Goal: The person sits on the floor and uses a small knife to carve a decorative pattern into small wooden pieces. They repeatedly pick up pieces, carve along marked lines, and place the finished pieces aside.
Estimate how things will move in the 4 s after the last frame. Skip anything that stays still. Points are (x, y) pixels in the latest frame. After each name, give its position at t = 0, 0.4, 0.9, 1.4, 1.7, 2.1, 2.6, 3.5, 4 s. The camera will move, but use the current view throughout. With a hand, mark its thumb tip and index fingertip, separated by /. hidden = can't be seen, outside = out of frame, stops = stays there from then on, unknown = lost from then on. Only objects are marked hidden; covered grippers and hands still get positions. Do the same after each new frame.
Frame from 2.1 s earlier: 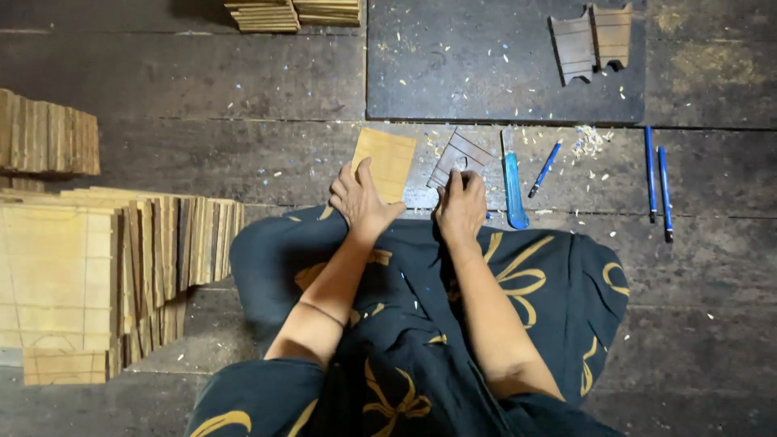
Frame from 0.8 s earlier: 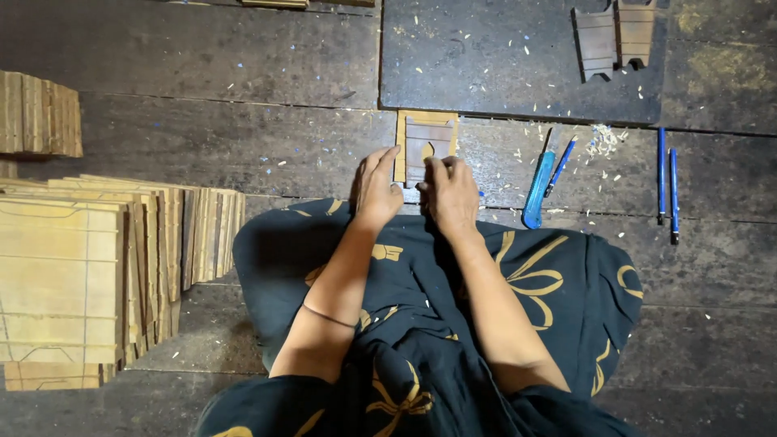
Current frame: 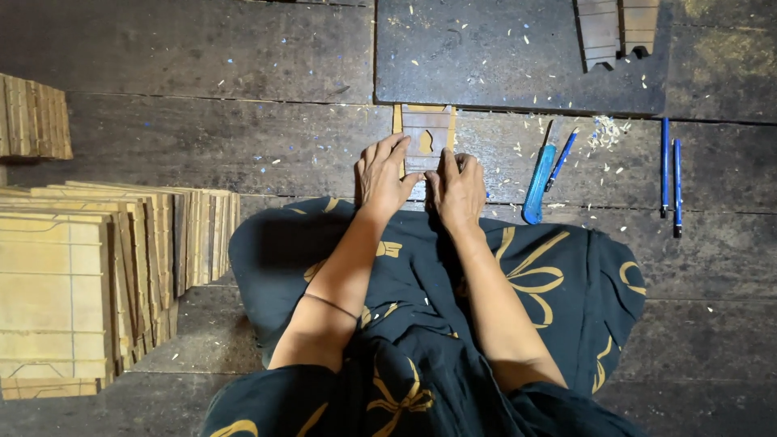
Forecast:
short blue pencil: (483, 193) (491, 155) (469, 128) (472, 154) (472, 189) (473, 125) (451, 197) hidden hidden
left hand: (420, 179)/(409, 141) (425, 178)/(415, 138) (424, 174)/(414, 139) (422, 172)/(416, 138) (421, 173)/(414, 140) (420, 174)/(414, 140) (421, 168)/(417, 142) (401, 108)/(430, 21) (407, 117)/(428, 14)
right hand: (428, 175)/(446, 151) (498, 153)/(490, 156) (464, 121)/(466, 118) (455, 146)/(456, 149) (459, 184)/(459, 182) (466, 117)/(466, 111) (442, 196)/(441, 191) (399, 136)/(392, 120) (405, 204)/(396, 176)

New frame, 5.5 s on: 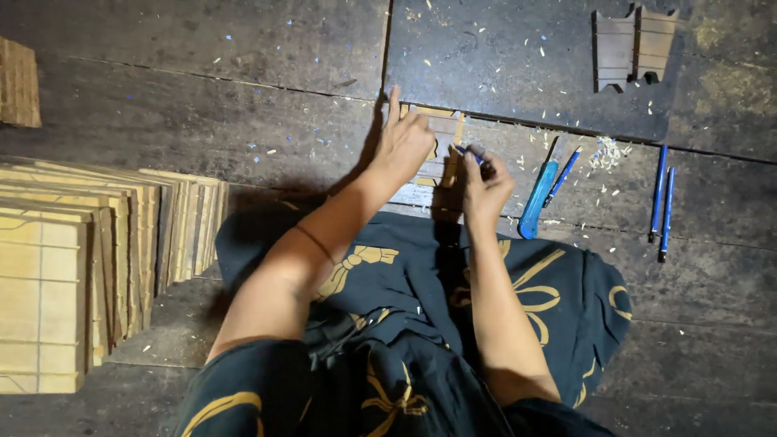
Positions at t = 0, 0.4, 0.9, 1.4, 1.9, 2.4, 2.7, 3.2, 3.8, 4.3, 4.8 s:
short blue pencil: (470, 154) (438, 118) (438, 111) (442, 103) (444, 148) (447, 198) (426, 197) (411, 208) (431, 190) (420, 191) (418, 198)
left hand: (426, 135)/(429, 135) (416, 170)/(425, 136) (413, 167)/(420, 146) (411, 163)/(422, 149) (401, 167)/(420, 145) (404, 170)/(426, 134) (393, 162)/(426, 139) (415, 151)/(426, 138) (404, 160)/(426, 138) stops
right hand: (465, 158)/(469, 150) (438, 117)/(441, 111) (427, 107)/(430, 105) (434, 106)/(436, 105) (473, 117)/(452, 120) (445, 196)/(445, 191) (426, 202)/(425, 194) (414, 207)/(411, 205) (440, 205)/(429, 196) (424, 204)/(417, 196) (423, 211)/(418, 201)

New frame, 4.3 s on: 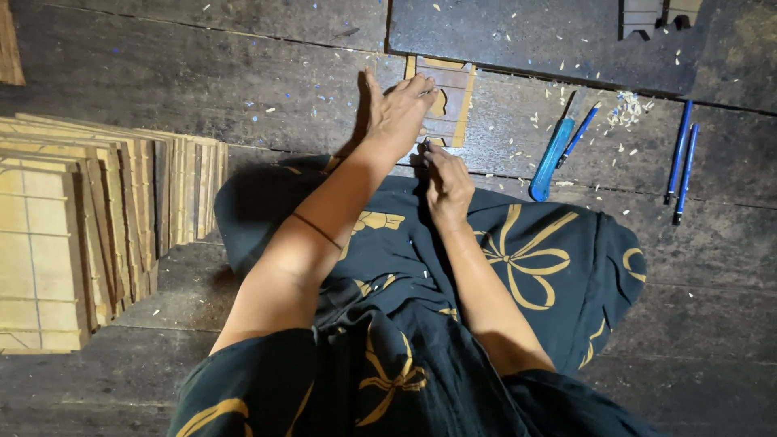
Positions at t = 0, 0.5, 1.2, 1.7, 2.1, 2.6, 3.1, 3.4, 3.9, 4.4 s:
short blue pencil: (430, 149) (428, 157) (471, 136) (448, 100) (450, 111) (459, 107) (455, 114) (464, 102) (444, 107) (447, 93)
left hand: (416, 114)/(435, 95) (412, 119)/(436, 93) (411, 127)/(431, 81) (423, 129)/(431, 89) (422, 127)/(431, 85) (423, 131)/(431, 96) (423, 130)/(431, 90) (410, 122)/(431, 82) (421, 127)/(431, 93) (415, 120)/(431, 96)
right hand: (434, 163)/(427, 154) (433, 170)/(428, 160) (467, 137)/(463, 130) (442, 110)/(442, 104) (442, 112)/(443, 109) (447, 106)/(448, 102) (449, 111)/(448, 108) (450, 105)/(453, 110) (443, 123)/(437, 114) (433, 110)/(435, 104)

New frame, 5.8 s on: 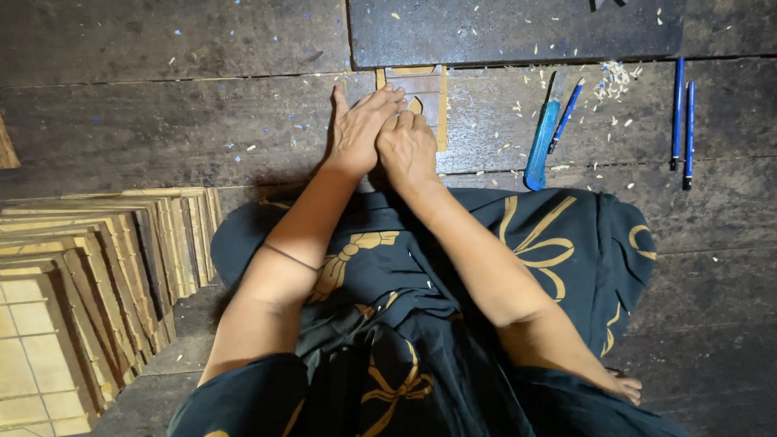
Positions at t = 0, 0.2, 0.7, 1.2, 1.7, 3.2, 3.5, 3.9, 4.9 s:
short blue pencil: hidden hidden hidden (419, 90) hidden (430, 135) (430, 135) (429, 135) (458, 121)
left hand: (393, 113)/(406, 106) (384, 132)/(393, 117) (398, 139)/(397, 107) (403, 139)/(401, 105) (400, 139)/(394, 100) (405, 156)/(394, 90) (404, 149)/(395, 87) stops
right hand: (389, 131)/(396, 126) (405, 114)/(407, 110) (423, 93)/(419, 88) (405, 89)/(406, 87) (420, 147)/(412, 119) (420, 151)/(435, 124) (418, 146)/(434, 119) (420, 144)/(435, 117) (439, 128)/(457, 112)

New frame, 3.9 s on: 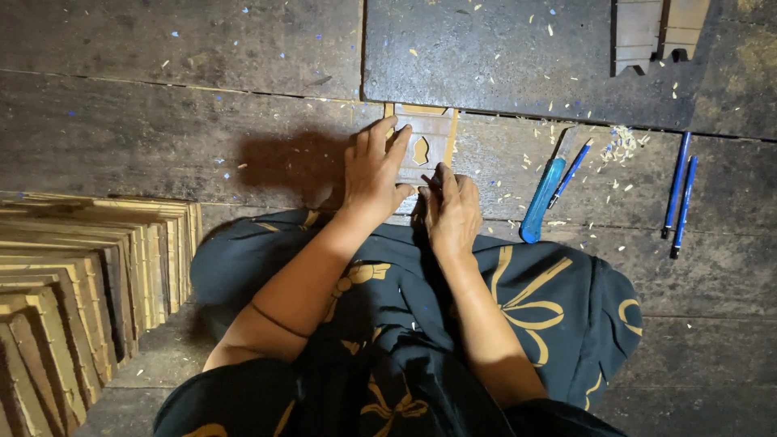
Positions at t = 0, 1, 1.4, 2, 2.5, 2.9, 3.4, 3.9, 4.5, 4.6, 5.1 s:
thin yellow wooden piece: (419, 147) (419, 147) (419, 147) (419, 147) (419, 147) (419, 147) (417, 153) (421, 157) outside outside outside
brown template with central cutout: (421, 151) (420, 151) (420, 151) (420, 151) (420, 151) (420, 151) (473, 165) (499, 173) stops
short blue pencil: (433, 183) (466, 176) (510, 156) (426, 111) (444, 93) (492, 94) hidden hidden hidden hidden hidden
left hand: (407, 190)/(407, 131) (410, 191)/(407, 132) (411, 184)/(407, 135) (411, 179)/(407, 131) (414, 177)/(408, 132) (412, 177)/(408, 134) (391, 151)/(387, 116) (447, 194)/(409, 130) outside outside outside
right hand: (423, 190)/(442, 167) (445, 180)/(465, 166) (521, 143)/(501, 149) (416, 111)/(421, 105) (423, 103)/(428, 97) (483, 91)/(482, 85) (460, 209)/(470, 182) (477, 235)/(493, 214) (485, 237)/(503, 218) (483, 242)/(496, 221) (481, 237)/(493, 219)

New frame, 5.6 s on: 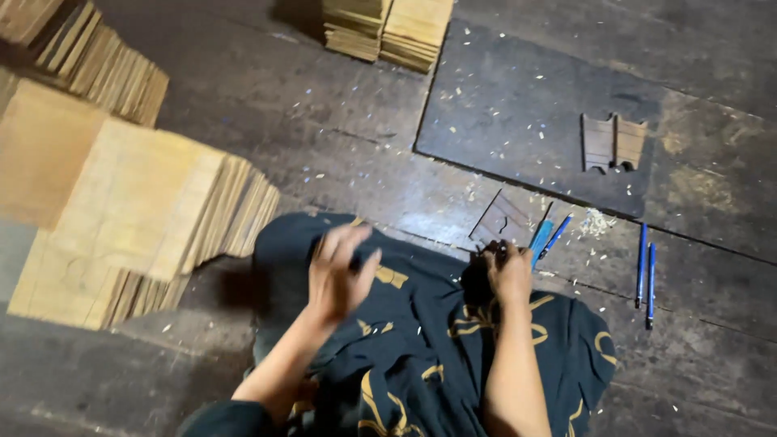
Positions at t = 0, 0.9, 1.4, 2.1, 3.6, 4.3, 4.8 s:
brown template with central cutout: (503, 225) (503, 225) (503, 225) (507, 224) (443, 192) stops
short blue pencil: hidden hidden hidden hidden (456, 231) (487, 230) (516, 224)
thin yellow wooden piece: (419, 17) (441, 15) (449, 173) (444, 193) (442, 186) stops
left hand: (380, 253)/(373, 232) (452, 49)/(413, 2) (453, 211)/(424, 168) (431, 230)/(426, 181) (429, 222)/(430, 182) (436, 218)/(435, 179) (437, 216)/(440, 184)
right hand: (487, 255)/(504, 243) (497, 234)/(510, 231) (494, 240)/(514, 232) (479, 240)/(515, 226) (442, 223)/(457, 214) (509, 213)/(494, 213) (540, 217)/(518, 210)

